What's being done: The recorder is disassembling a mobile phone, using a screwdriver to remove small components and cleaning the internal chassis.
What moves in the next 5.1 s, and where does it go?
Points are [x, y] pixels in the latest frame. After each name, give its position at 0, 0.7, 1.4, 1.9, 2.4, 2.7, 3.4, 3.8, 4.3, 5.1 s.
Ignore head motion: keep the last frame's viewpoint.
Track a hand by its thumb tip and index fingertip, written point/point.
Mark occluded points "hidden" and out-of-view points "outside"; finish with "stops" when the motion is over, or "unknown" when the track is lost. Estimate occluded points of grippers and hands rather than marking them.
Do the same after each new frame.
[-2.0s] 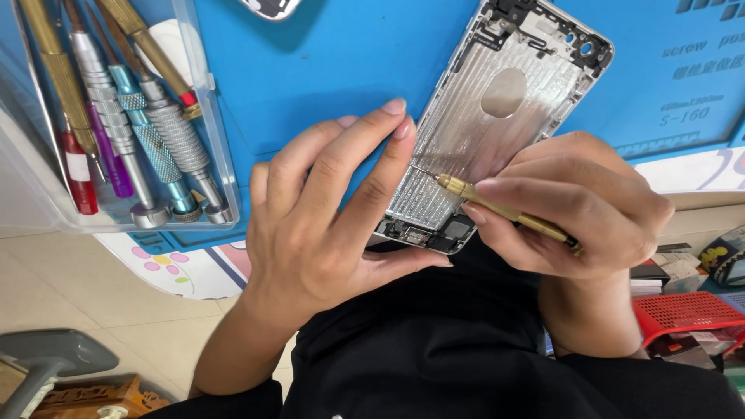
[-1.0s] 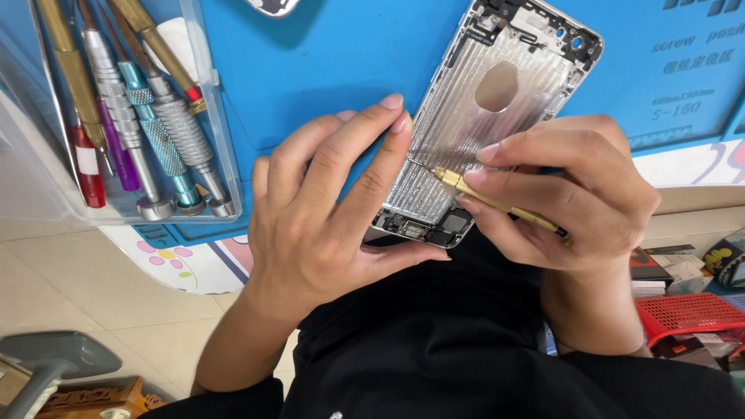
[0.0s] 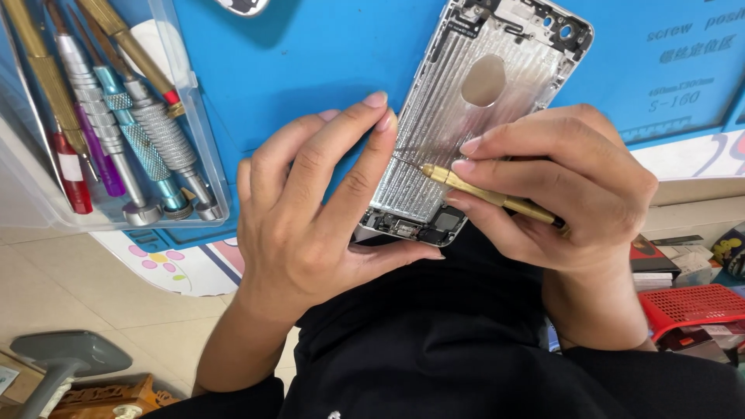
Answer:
gold screwdriver with black collar: [483, 192] [515, 201] [505, 214] [505, 165] [521, 165] [528, 169] [516, 202] [584, 165] [570, 162] [589, 159]
left hand: [450, 246]/[389, 121] [449, 250]/[383, 120] [402, 213]/[389, 208] [359, 165]/[351, 161] [354, 150]/[346, 134] [364, 157]/[347, 130] [404, 195]/[395, 193] [373, 190]/[373, 189] [361, 181]/[356, 186] [371, 177]/[354, 151]
right hand: [441, 189]/[472, 167] [476, 198]/[505, 166] [463, 214]/[484, 197] [477, 147]/[496, 151] [495, 150]/[513, 148] [504, 152]/[518, 150] [489, 193]/[504, 188] [585, 154]/[568, 143] [563, 146]/[543, 142] [616, 154]/[573, 130]

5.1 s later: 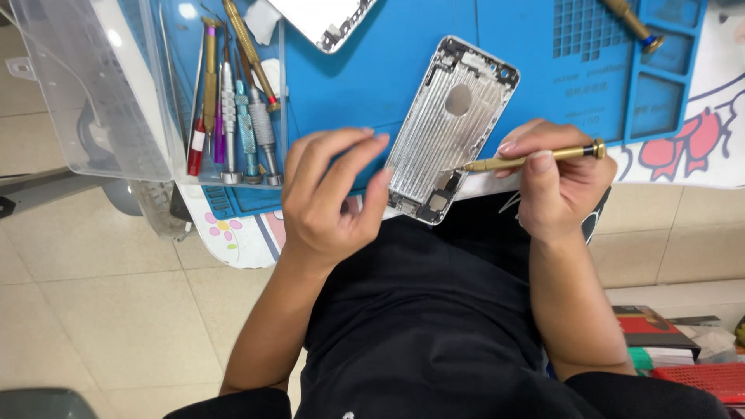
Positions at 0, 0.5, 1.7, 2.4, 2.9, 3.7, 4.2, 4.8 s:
gold screwdriver with black collar: [526, 161] [502, 167] [498, 170] stops
left hand: [389, 165]/[381, 142] [419, 193]/[397, 170] [411, 183]/[402, 175] [413, 188]/[404, 179] stops
right hand: [537, 152]/[516, 147] [518, 160]/[496, 159] [511, 163]/[491, 161] [503, 167]/[483, 163] stops

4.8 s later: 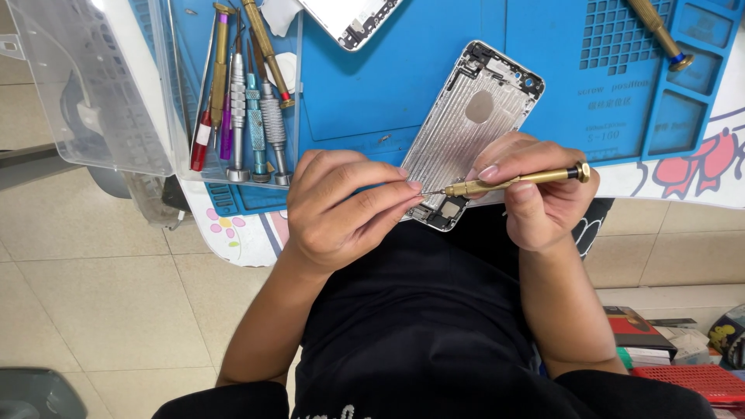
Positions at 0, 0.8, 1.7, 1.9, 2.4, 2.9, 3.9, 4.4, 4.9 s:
gold screwdriver with black collar: [508, 183] [531, 189] [508, 184] [516, 174] [518, 169] [547, 204] [527, 357] [556, 287] [526, 252]
tiny metal clip: [384, 137] hidden hidden hidden [455, 158] [468, 225] hidden hidden hidden
left hand: [423, 199]/[413, 187] [382, 145]/[381, 104] [434, 193]/[438, 114] [440, 191]/[448, 112] [449, 174]/[459, 111] [458, 259]/[456, 249] [446, 399]/[461, 410] [422, 279]/[413, 268] [426, 218]/[454, 211]
right hand: [516, 183]/[494, 172] [509, 192]/[523, 179] [450, 195]/[471, 187] [448, 194]/[478, 179] [450, 177]/[483, 172] [483, 232]/[524, 219] [475, 371]/[506, 375] [504, 290]/[533, 293] [480, 254]/[501, 257]

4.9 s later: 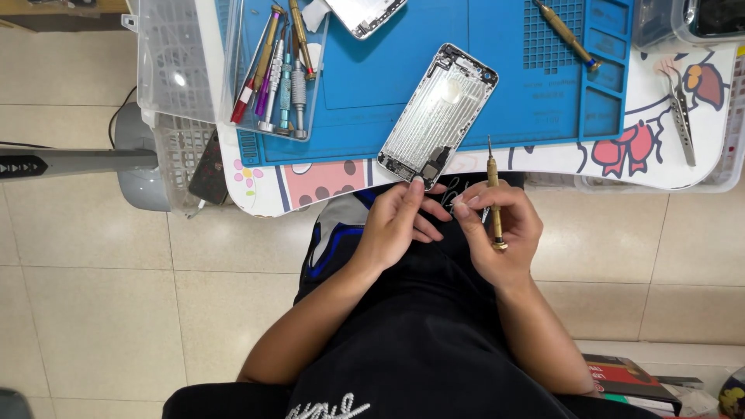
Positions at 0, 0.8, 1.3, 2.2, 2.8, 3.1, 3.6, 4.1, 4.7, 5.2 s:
gold screwdriver with black collar: [495, 198] [649, 253] [646, 248] [581, 237] [472, 245] [464, 249] [467, 245] [466, 246] [467, 243] [472, 237]
silver phone housing with ribbed interior: [438, 116] [491, 222] [496, 244] [465, 259] [464, 252] [462, 251] [459, 258] [461, 255] stops
left hand: [415, 182]/[441, 191] [422, 269]/[436, 298] [425, 287]/[450, 218] [452, 222]/[492, 278] [440, 215]/[481, 267] [436, 215]/[482, 273] [441, 219]/[474, 277] [442, 218]/[480, 278] [437, 215]/[468, 283] [435, 216]/[476, 269]
right hand: [459, 206]/[475, 202] [568, 227]/[607, 243] [586, 236]/[623, 252] [533, 242]/[560, 243] [440, 254]/[450, 250] [443, 256]/[441, 251] [462, 255]/[447, 242] [449, 257]/[440, 246] [447, 254]/[440, 243] [446, 247]/[444, 237]

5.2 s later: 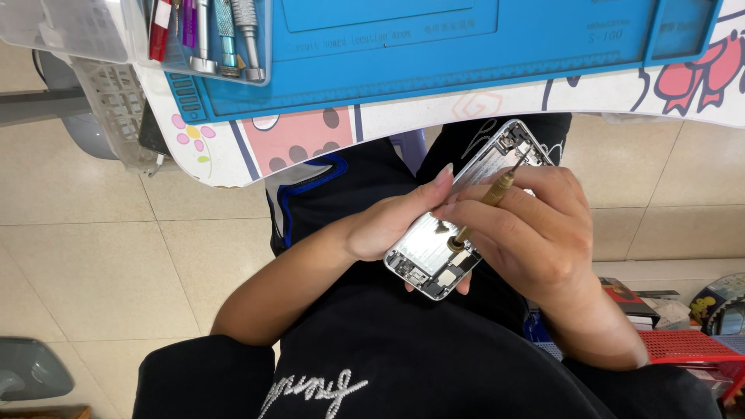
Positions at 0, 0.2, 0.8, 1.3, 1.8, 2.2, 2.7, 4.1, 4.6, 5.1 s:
gold screwdriver with black collar: [489, 200] [571, 194] [629, 149] [638, 148] [653, 145] [662, 138] [661, 144] [668, 151] stops
silver phone housing with ribbed interior: [469, 209] [471, 214] [503, 245] [515, 245] [522, 235] [527, 234] [527, 234] [531, 233] stops
left hand: [437, 167]/[488, 232] [431, 173]/[490, 230] [461, 195]/[518, 251] [467, 207]/[502, 242] [459, 214]/[483, 177] [449, 218]/[481, 178] [451, 217]/[487, 177] [448, 216]/[485, 178] [454, 218]/[488, 177] [450, 216]/[483, 180]
right hand: [452, 211]/[451, 202] [499, 221]/[520, 206] [655, 209]/[616, 175] [655, 203]/[621, 171] [649, 202]/[630, 169] [656, 198]/[636, 166] [649, 203]/[639, 165] [635, 216]/[655, 166] [646, 217]/[657, 163] [645, 217]/[659, 163]

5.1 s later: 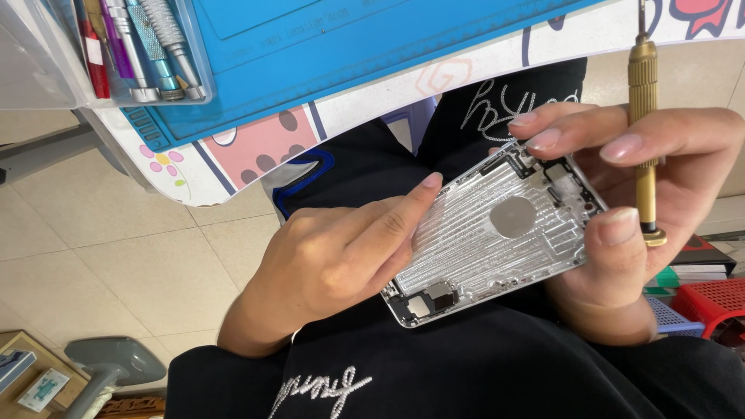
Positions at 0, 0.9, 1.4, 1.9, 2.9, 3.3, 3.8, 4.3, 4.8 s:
gold screwdriver with black collar: [644, 120] [647, 126] [669, 130] [670, 133] [659, 125] [654, 122] [632, 112] [600, 348] [572, 343]
left hand: [412, 221]/[433, 182] [404, 215]/[424, 182] [407, 214]/[416, 202] [402, 218]/[406, 211] [391, 204]/[401, 194] [399, 202]/[407, 186] [397, 211]/[411, 184] [393, 221]/[409, 187] [396, 242]/[404, 206]
right hand: [613, 215]/[635, 140] [600, 212]/[636, 146] [619, 219]/[650, 159] [608, 225]/[649, 160] [605, 213]/[642, 153] [604, 206]/[641, 152] [598, 190]/[622, 135] outside/[547, 341] [558, 344]/[558, 326]

